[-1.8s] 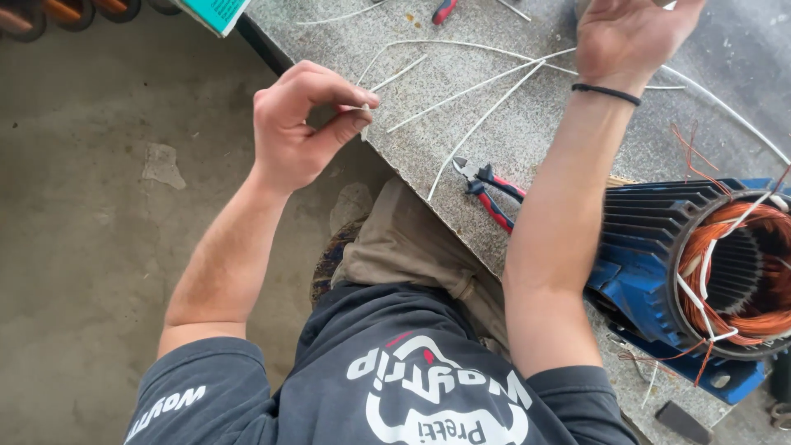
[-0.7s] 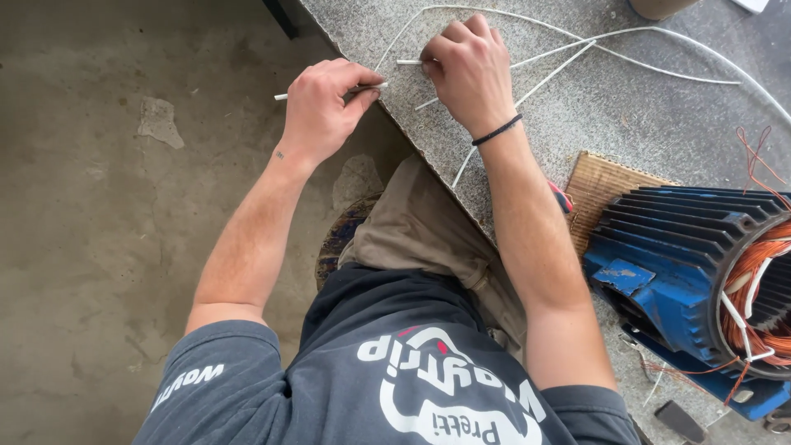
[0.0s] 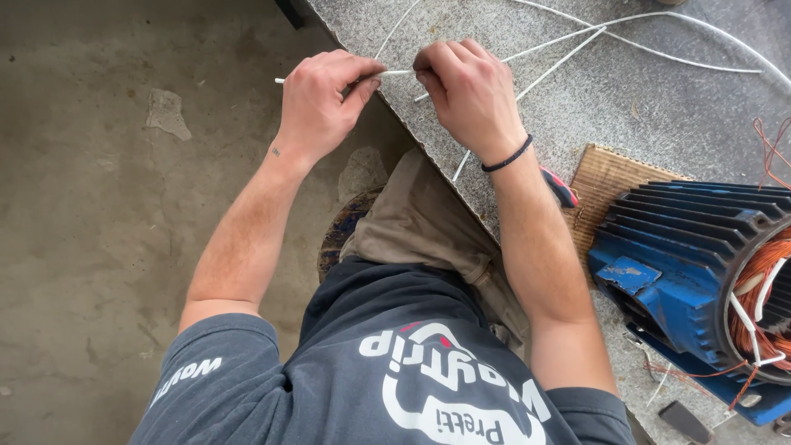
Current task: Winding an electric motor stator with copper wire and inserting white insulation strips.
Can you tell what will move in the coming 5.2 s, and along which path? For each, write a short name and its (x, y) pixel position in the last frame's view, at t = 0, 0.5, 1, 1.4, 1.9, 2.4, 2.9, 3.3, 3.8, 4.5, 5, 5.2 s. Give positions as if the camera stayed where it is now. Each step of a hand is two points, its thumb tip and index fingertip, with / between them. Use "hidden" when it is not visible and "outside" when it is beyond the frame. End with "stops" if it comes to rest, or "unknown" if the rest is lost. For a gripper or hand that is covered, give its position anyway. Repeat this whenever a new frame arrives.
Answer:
short thick white insulation sleeve: (329, 77) (326, 71) (333, 72) (343, 82) (349, 87) stops
short thin white insulation sleeve: (412, 72) (412, 70) (414, 72) (414, 75) (418, 75) (421, 79) (427, 82) (427, 80) (428, 82) (436, 89) stops
left hand: (376, 80)/(379, 69) (380, 79)/(381, 71) (387, 79)/(386, 74) (392, 84)/(390, 76) (387, 84)/(393, 77) (384, 94)/(396, 81) (392, 95)/(399, 84) (393, 96)/(401, 84) (399, 97)/(391, 90) stops
right hand: (420, 71)/(426, 67) (420, 76)/(419, 67) (417, 81)/(419, 74) (419, 85)/(419, 78) (420, 88)/(421, 82) (423, 92)/(424, 89) (424, 94)/(428, 94) (421, 94)/(422, 85) (425, 94)/(427, 92) (421, 104)/(426, 90) (425, 99)/(431, 88) (423, 101)/(433, 92)

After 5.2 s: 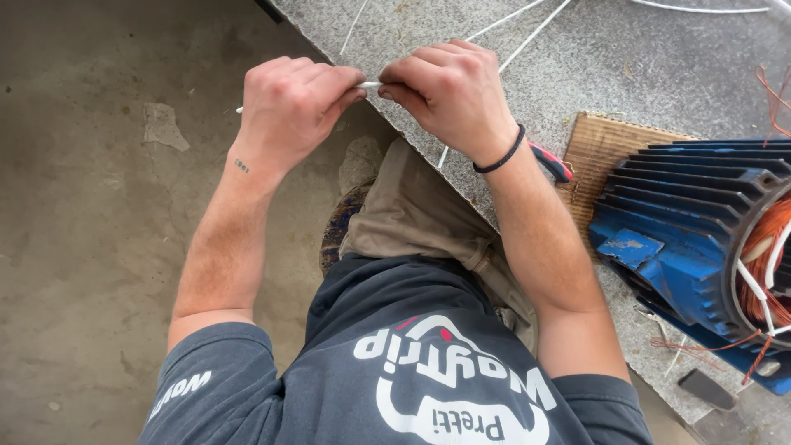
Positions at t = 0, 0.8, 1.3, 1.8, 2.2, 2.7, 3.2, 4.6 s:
short thick white insulation sleeve: (305, 96) (433, 167) (413, 150) (404, 137) (438, 169) (427, 169) (433, 161) (388, 126)
short thin white insulation sleeve: (379, 84) (509, 97) (520, 109) (559, 104) hidden hidden hidden hidden
medium white insulation sleeve: (504, 67) (537, 100) (544, 108) (559, 102) hidden hidden hidden hidden
long white insulation sleeve: (531, 5) (531, 5) (531, 5) (531, 5) (531, 5) (531, 5) (531, 5) (750, 24)
left hand: (362, 90)/(355, 83) (474, 171)/(483, 154) (457, 142)/(454, 134) (447, 130)/(442, 109) (476, 163)/(482, 151) (456, 166)/(463, 155) (459, 164)/(462, 151) (410, 116)/(418, 93)
right hand: (387, 90)/(395, 79) (521, 104)/(515, 95) (535, 111)/(538, 105) (571, 111)/(578, 106) outside unknown

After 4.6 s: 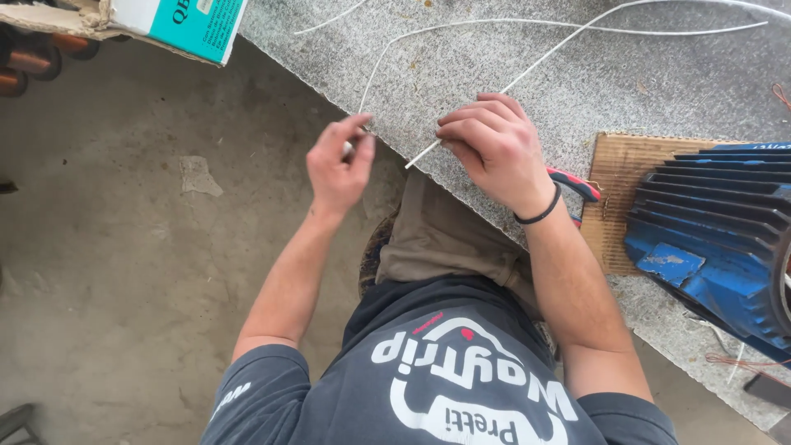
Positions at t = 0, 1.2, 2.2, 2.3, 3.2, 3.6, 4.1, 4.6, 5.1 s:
short thick white insulation sleeve: (347, 148) (378, 189) (409, 232) (409, 232) (445, 261) (489, 307) (433, 90) (458, 63) (458, 63)
long white insulation sleeve: (612, 10) (611, 25) (584, 54) (583, 54) (584, 16) (584, 16) (584, 16) (584, 16) (618, 33)
long thin bent white sleeve: (525, 21) (547, 64) (533, 69) (530, 71) (516, 30) stops
left hand: (368, 136)/(369, 115) (433, 177)/(424, 160) (487, 222)/(481, 204) (488, 218)/(483, 203) (523, 271)/(533, 244) (564, 328)/(585, 299) (464, 119)/(466, 100) (462, 157)/(463, 129) (417, 177)/(415, 171)
right hand: (445, 139)/(444, 132) (479, 157)/(484, 148) (501, 172)/(505, 172) (501, 171)/(506, 171) (517, 293)/(536, 272) (538, 329)/(557, 323) (543, 284)/(553, 280) (537, 264)/(546, 259) (508, 209)/(542, 168)

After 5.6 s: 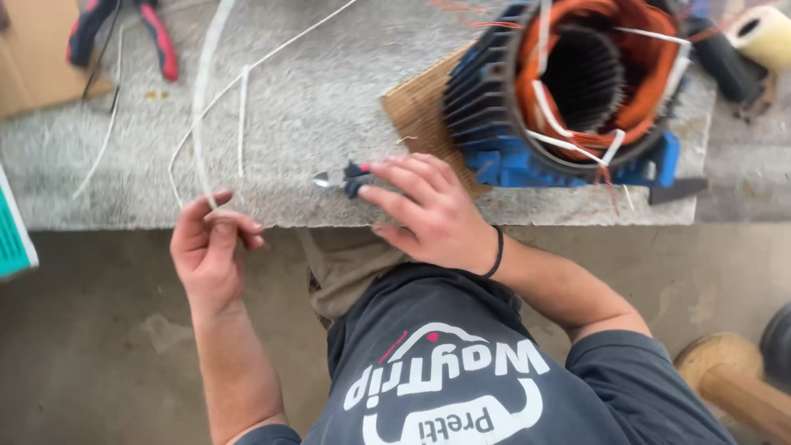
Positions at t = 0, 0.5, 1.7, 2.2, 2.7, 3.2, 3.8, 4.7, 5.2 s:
long white insulation sleeve: (215, 31) (484, 165) (575, 306) (542, 259) (642, 260) (598, 277) (584, 283) (579, 270) (526, 280)
left hand: (229, 219)/(227, 194) (255, 368)/(253, 365) (537, 254)/(555, 246) (634, 205)/(673, 192) (586, 57)/(614, 35) outside outside outside/(727, 8) outside/(685, 12)
right hand: (384, 219)/(375, 177) (433, 375)/outside (688, 423)/(709, 344) (706, 246)/(722, 230) (718, 87)/(744, 67) (703, 31)/(716, 4) (704, 13)/outside (684, 14)/outside (667, 37)/(682, 12)

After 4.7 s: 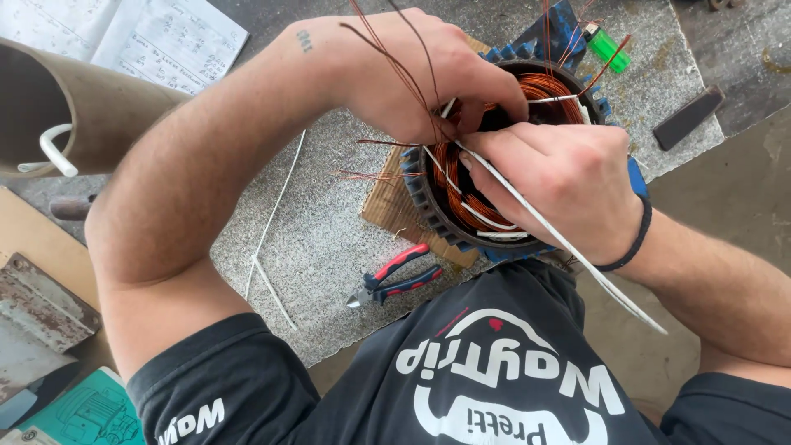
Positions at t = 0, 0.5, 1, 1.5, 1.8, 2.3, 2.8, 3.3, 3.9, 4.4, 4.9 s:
long white insulation sleeve: (606, 283) (565, 308) (559, 298) (580, 264) (590, 268) (502, 183) (501, 167) (482, 196) (589, 323) (613, 322) (599, 243)
left hand: (446, 143)/(511, 116) (454, 138)/(483, 134) (467, 131)/(485, 131) (465, 134)/(500, 131) (476, 139)/(520, 128) (480, 149)/(512, 133) (322, 121)/(323, 84) (400, 249)/(406, 241) (455, 225)/(469, 208) (503, 331)/(530, 338) (425, 365)/(428, 362)
right hand: (472, 163)/(473, 147) (478, 175)/(472, 155) (495, 190)/(474, 158) (499, 206)/(490, 162) (503, 213)/(498, 164) (529, 218)/(518, 191) (534, 197)/(517, 171) (494, 228)/(491, 204) (525, 243)/(530, 226) (652, 296)/(660, 281) unknown

